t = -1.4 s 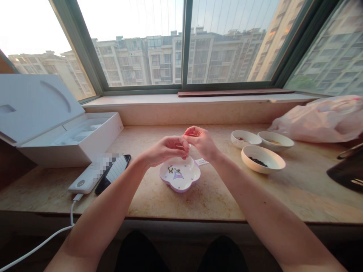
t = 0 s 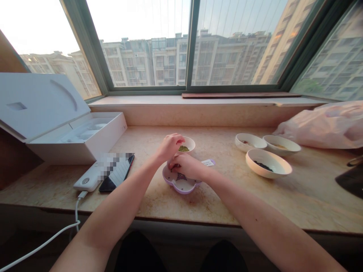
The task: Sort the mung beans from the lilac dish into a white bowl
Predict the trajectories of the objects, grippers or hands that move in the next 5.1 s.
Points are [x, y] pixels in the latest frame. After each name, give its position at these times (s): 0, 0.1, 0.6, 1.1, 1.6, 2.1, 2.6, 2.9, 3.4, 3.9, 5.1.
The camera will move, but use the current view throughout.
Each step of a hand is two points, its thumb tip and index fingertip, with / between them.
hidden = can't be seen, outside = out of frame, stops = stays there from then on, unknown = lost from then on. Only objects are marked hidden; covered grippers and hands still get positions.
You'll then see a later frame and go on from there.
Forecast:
pinch of mung beans: hidden hidden hidden [177, 154] [186, 149] [188, 149] [188, 148] [189, 139] hidden hidden hidden
pinch of mung beans: hidden hidden hidden hidden hidden hidden hidden hidden [186, 148] [179, 140] hidden
left hand: [180, 143]/[184, 145] [180, 143]/[184, 145] [180, 141]/[183, 140] [173, 145]/[174, 149] [174, 165]/[172, 169] [176, 160]/[178, 165] [176, 163]/[176, 167] [176, 159]/[177, 163] [188, 150]/[188, 151] [184, 139]/[177, 146] [178, 143]/[178, 146]
right hand: [175, 170]/[171, 173] [175, 169]/[170, 173] [176, 171]/[172, 172] [177, 160]/[180, 157] [189, 150]/[198, 144] [193, 150]/[201, 144] [192, 149]/[201, 143] [191, 141]/[199, 138] [188, 148]/[186, 148] [184, 163]/[182, 165] [184, 173]/[184, 175]

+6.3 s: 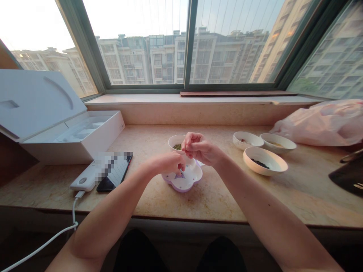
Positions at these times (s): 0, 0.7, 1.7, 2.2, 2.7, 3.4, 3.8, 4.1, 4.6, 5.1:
pinch of mung beans: [186, 150] [192, 146] hidden hidden hidden hidden hidden hidden hidden hidden
pinch of mung beans: hidden hidden hidden hidden hidden [175, 157] [186, 147] [199, 142] [198, 144] [183, 140]
left hand: [179, 175]/[183, 174] [182, 171]/[182, 175] [183, 144]/[179, 143] [183, 143]/[177, 140] [186, 141]/[187, 140] [175, 145]/[177, 146] [170, 162]/[170, 165] [170, 162]/[172, 166] [175, 163]/[175, 166] [180, 160]/[184, 161]
right hand: [185, 149]/[189, 146] [193, 147]/[196, 143] [185, 145]/[183, 147] [175, 171]/[172, 174] [176, 168]/[171, 172] [174, 161]/[175, 157] [188, 148]/[193, 142] [198, 145]/[204, 137] [197, 146]/[203, 138] [182, 143]/[183, 139]

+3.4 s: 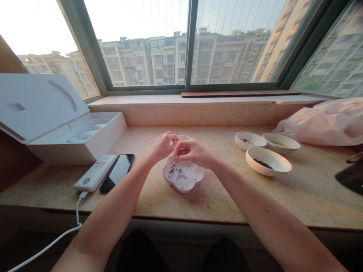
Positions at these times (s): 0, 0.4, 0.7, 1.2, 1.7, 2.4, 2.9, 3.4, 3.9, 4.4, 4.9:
pinch of mung beans: [176, 158] [188, 148] [200, 143] [200, 145] [184, 140] hidden hidden hidden hidden hidden hidden
left hand: [177, 145]/[178, 146] [172, 163]/[172, 166] [172, 163]/[174, 166] [176, 163]/[177, 167] [182, 161]/[185, 162] [176, 150]/[172, 153] [182, 133]/[178, 139] [183, 139]/[182, 142] [179, 144]/[182, 148] [176, 144]/[176, 147] [173, 172]/[177, 173]
right hand: [175, 161]/[177, 157] [189, 148]/[194, 143] [199, 145]/[206, 138] [198, 146]/[204, 139] [184, 143]/[185, 139] [182, 165]/[180, 167] [184, 170]/[183, 173] [182, 170]/[182, 172] [181, 171]/[181, 172] [182, 170]/[181, 170] [195, 149]/[198, 145]

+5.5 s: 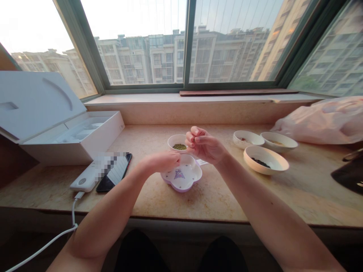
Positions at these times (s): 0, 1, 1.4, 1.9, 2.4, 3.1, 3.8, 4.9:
left hand: [179, 163]/[175, 168] [171, 130]/[165, 140] [176, 131]/[171, 141] [178, 136]/[178, 141] [176, 152]/[175, 155] [171, 170]/[172, 172] [190, 153]/[182, 159] [178, 135]/[176, 140]
right hand: [193, 142]/[197, 137] [175, 169]/[176, 172] [175, 171]/[176, 173] [171, 167]/[177, 170] [180, 138]/[184, 148] [193, 131]/[191, 141] [180, 144]/[179, 146] [171, 166]/[171, 170]

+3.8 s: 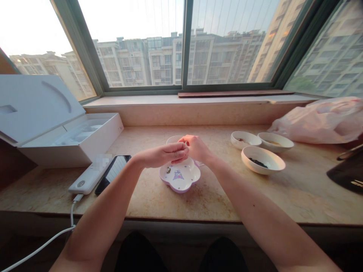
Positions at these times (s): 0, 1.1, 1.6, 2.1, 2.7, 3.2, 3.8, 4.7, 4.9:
left hand: [188, 154]/[181, 160] [176, 137]/[175, 141] [177, 140]/[176, 145] [173, 137]/[174, 142] unknown
right hand: [179, 145]/[178, 147] [170, 167]/[170, 171] [171, 166]/[171, 169] [169, 153]/[178, 161] [193, 137]/[192, 145] [200, 137]/[195, 145] [197, 138]/[192, 144] [182, 144]/[180, 144] [181, 150]/[179, 152]

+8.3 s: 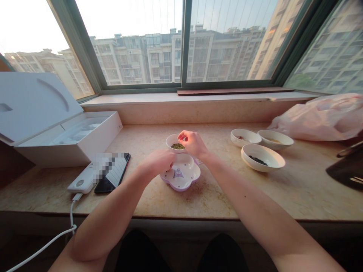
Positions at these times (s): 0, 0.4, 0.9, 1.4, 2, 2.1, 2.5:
pinch of mung beans: hidden hidden [173, 159] [182, 148] [175, 147] [175, 147] [178, 141]
left hand: [166, 169]/[167, 173] [168, 169]/[169, 173] [171, 160]/[170, 163] [183, 151]/[184, 150] [178, 149]/[174, 150] [177, 149]/[174, 151] [180, 143]/[176, 147]
right hand: [180, 141]/[178, 141] [179, 142]/[178, 142] [179, 141]/[178, 141] [180, 145]/[179, 144] [173, 171]/[172, 171] [173, 170]/[172, 171] [174, 171]/[178, 174]

